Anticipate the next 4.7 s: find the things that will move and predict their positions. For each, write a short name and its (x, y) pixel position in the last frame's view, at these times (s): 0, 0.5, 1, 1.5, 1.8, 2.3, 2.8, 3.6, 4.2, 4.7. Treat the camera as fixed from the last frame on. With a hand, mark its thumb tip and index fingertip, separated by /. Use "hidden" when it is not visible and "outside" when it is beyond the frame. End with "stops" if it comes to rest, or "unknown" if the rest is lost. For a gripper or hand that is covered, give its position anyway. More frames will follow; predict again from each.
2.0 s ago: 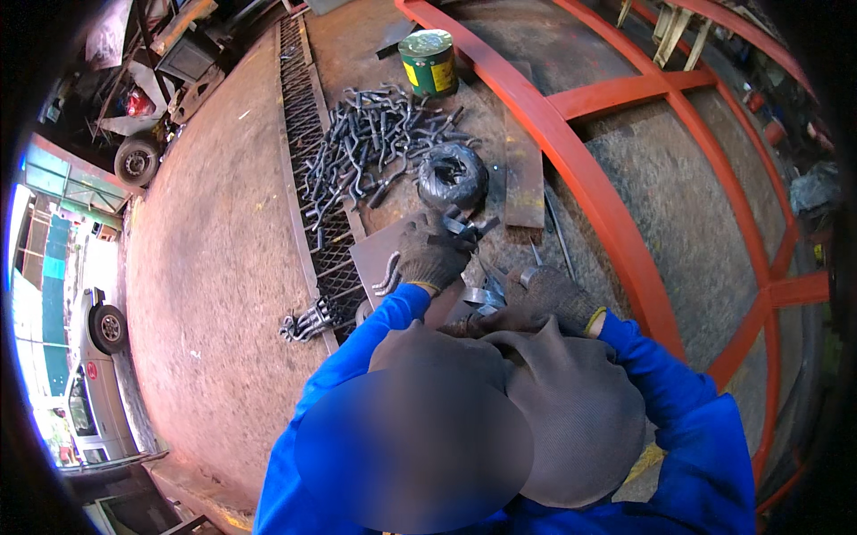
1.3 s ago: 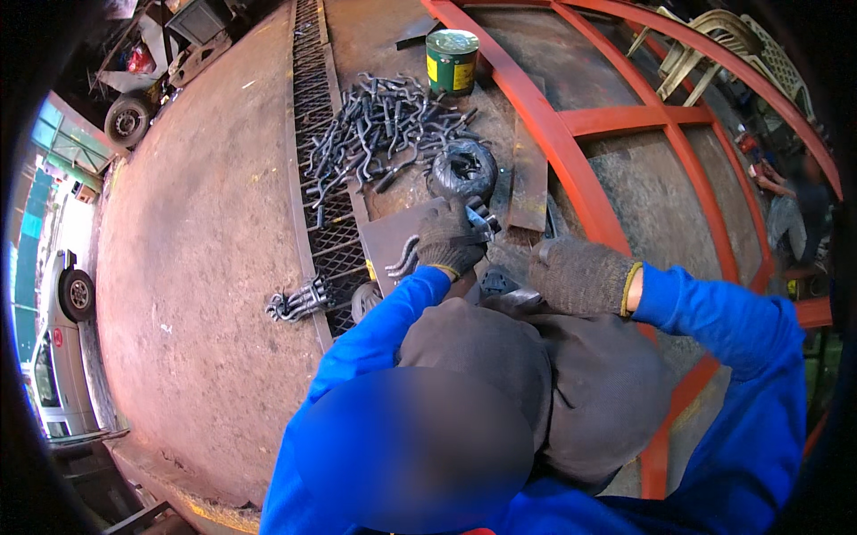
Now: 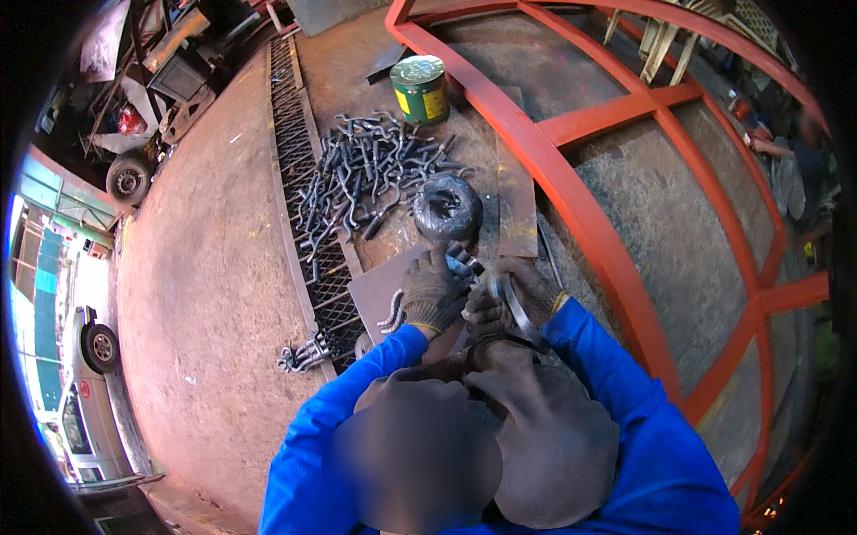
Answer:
black plastic tying strip: (509, 297) (492, 275) (488, 271) (484, 269) (488, 273) (483, 276) (479, 311) (506, 294) (500, 278) (489, 288)
left hand: (465, 279)/(443, 243) (466, 289)/(442, 247) (467, 285)/(423, 245) (465, 292)/(434, 239) (466, 299)/(435, 232) (468, 276)/(441, 236) (461, 273)/(438, 243) (463, 273)/(443, 238) (469, 265)/(441, 235) (472, 265)/(447, 239)
right hand: (492, 271)/(475, 288) (475, 300)/(472, 305) (470, 297)/(467, 291) (463, 303)/(458, 296) (464, 309)/(459, 301) (461, 314)/(452, 298) (483, 336)/(475, 314) (527, 313)/(510, 326) (531, 255)/(525, 250) (482, 324)/(486, 319)

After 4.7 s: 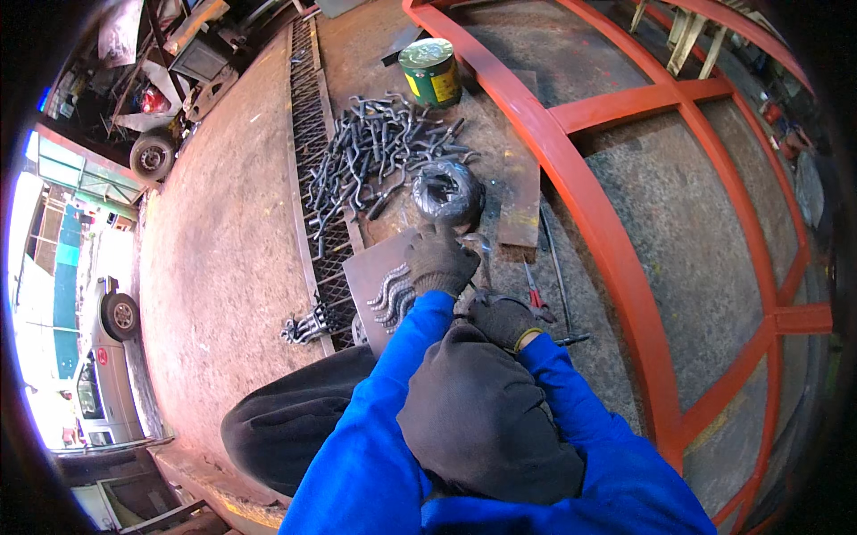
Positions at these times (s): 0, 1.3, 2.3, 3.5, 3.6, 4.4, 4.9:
bundle of bent steel rods: (418, 278) (422, 281) (430, 277) (434, 277) (433, 278) (434, 286) (443, 285)
black plastic tying strip: (483, 276) (476, 300) (470, 296) (469, 304) (468, 304) (473, 265) (477, 255)
left hand: (464, 252)/(441, 224) (476, 257)/(451, 230) (453, 289)/(438, 222) (472, 270)/(447, 245) (472, 271)/(449, 244) (475, 270)/(459, 242) (475, 277)/(458, 247)
right hand: (472, 312)/(479, 306) (465, 322)/(472, 321) (478, 325)/(483, 324) (475, 337)/(480, 325) (474, 337)/(480, 325) (481, 248)/(482, 236) (471, 234)/(467, 230)

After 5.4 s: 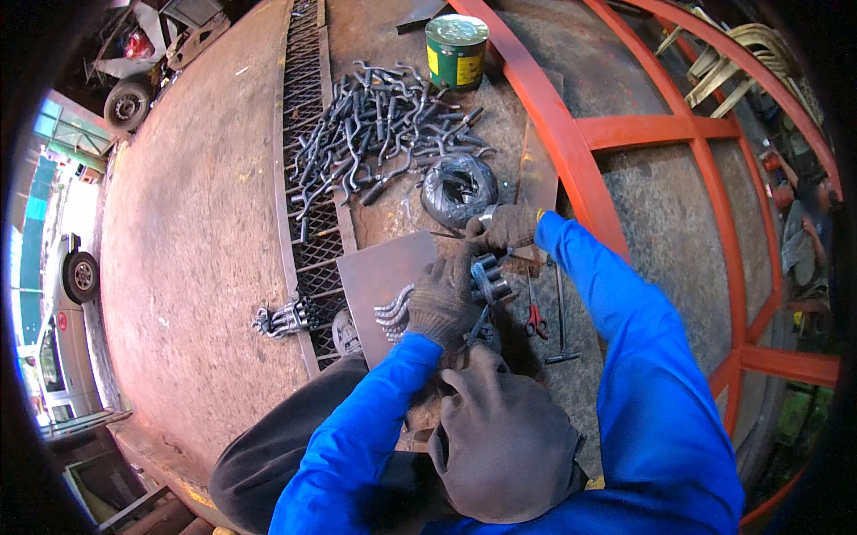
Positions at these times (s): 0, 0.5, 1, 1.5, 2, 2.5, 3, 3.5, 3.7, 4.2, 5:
black plastic tying strip: (482, 273) (476, 292) (477, 293) (488, 301) (494, 305) (507, 313) (508, 311) (491, 281) (486, 277) (486, 291) (512, 277)
left hand: (483, 293)/(473, 241) (477, 300)/(469, 251) (478, 296)/(466, 251) (477, 284)/(462, 252) (471, 274)/(462, 238) (486, 277)/(459, 239) (477, 279)/(464, 237) (487, 290)/(471, 245) (483, 297)/(464, 240) (481, 300)/(476, 252) (488, 295)/(478, 257)
right hand: (476, 247)/(473, 247) (452, 250)/(441, 257) (502, 291)/(488, 289) (524, 302)/(520, 336) (497, 360)/(492, 340) (500, 355)/(506, 348) (514, 356)/(519, 347) (507, 265)/(507, 261) (475, 243)/(471, 242) (437, 254)/(430, 246) (540, 246)/(531, 241)

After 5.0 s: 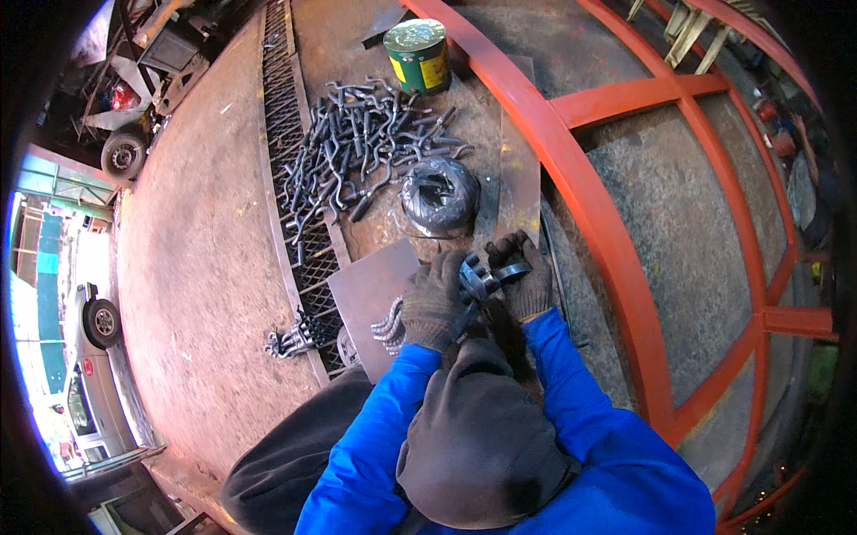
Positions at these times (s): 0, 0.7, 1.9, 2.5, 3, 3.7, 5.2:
black plastic tying strip: (503, 273) (475, 272) (452, 271) (484, 260) (482, 255) (480, 284) (462, 270)
left hand: (479, 294)/(463, 258) (472, 286)/(452, 249) (477, 281)/(457, 252) (485, 302)/(460, 246) (479, 310)/(460, 253) (477, 314)/(462, 252) (469, 308)/(455, 255)
right hand: (529, 238)/(518, 234) (492, 275)/(515, 259) (464, 272)/(470, 253) (465, 241)/(465, 234) (479, 203)/(452, 205) (457, 253)/(441, 235) (451, 287)/(447, 272)

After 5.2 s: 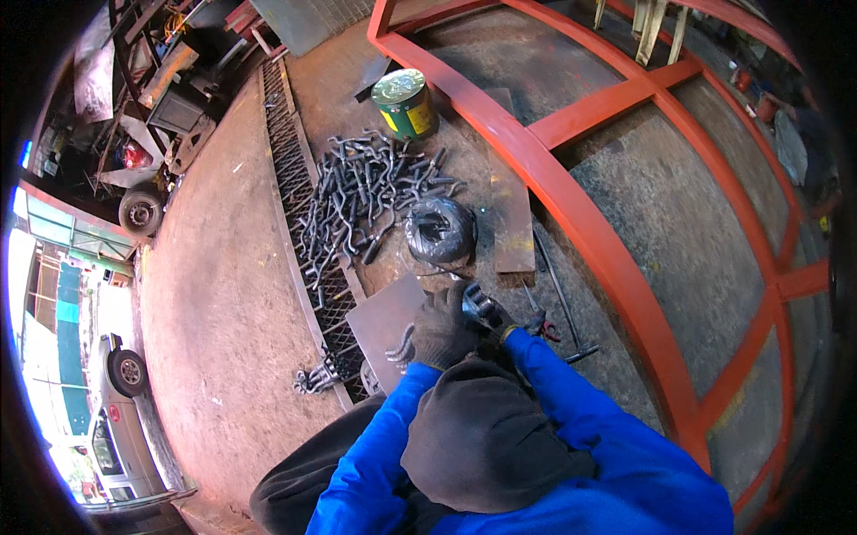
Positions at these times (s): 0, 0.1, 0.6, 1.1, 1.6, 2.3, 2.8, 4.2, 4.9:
black plastic tying strip: (471, 297) (471, 304) (457, 306) (465, 292) (491, 305) (540, 293) (533, 294) (496, 295) (505, 312)
right hand: (463, 313)/(458, 300) (464, 315)/(456, 302) (452, 332)/(445, 310) (486, 308)/(484, 290) (528, 300)/(517, 294) (626, 309)/(602, 295) (607, 307)/(594, 303) (542, 274)/(530, 254) (625, 286)/(585, 271)

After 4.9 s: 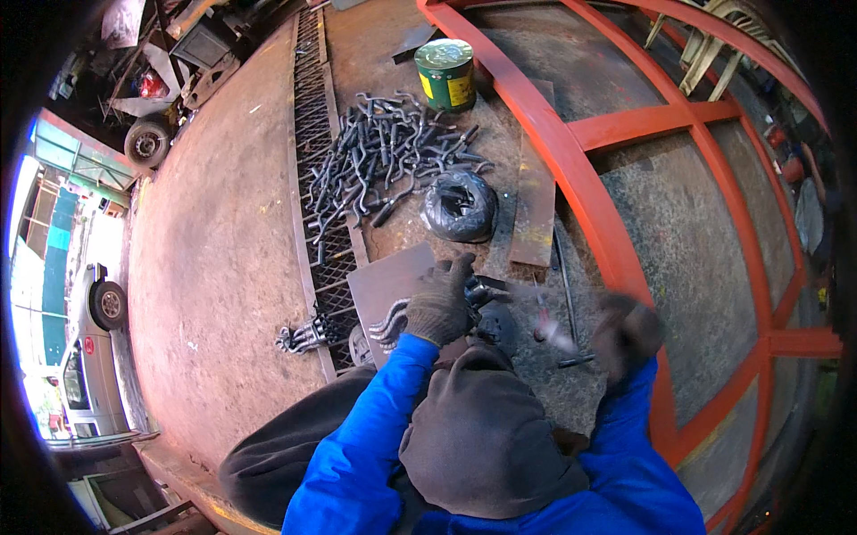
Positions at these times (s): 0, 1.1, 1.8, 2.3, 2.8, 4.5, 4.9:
bundle of bent steel rods: (428, 306) (435, 311) (436, 305) (442, 302) (435, 286) (425, 301) (418, 330)
black plastic tying strip: (525, 302) (498, 319) hidden hidden hidden (462, 282) (458, 282)
left hand: (479, 302)/(469, 258) (474, 306)/(465, 259) (483, 285)/(469, 251) (485, 283)/(479, 245) (476, 250)/(470, 237) (445, 287)/(417, 253) (440, 299)/(450, 278)
right hand: (649, 301)/(614, 277) (524, 332)/(519, 354) (483, 301)/(475, 272) (429, 306)/(413, 289) (413, 302)/(400, 291) (472, 301)/(471, 294) (471, 289)/(473, 283)

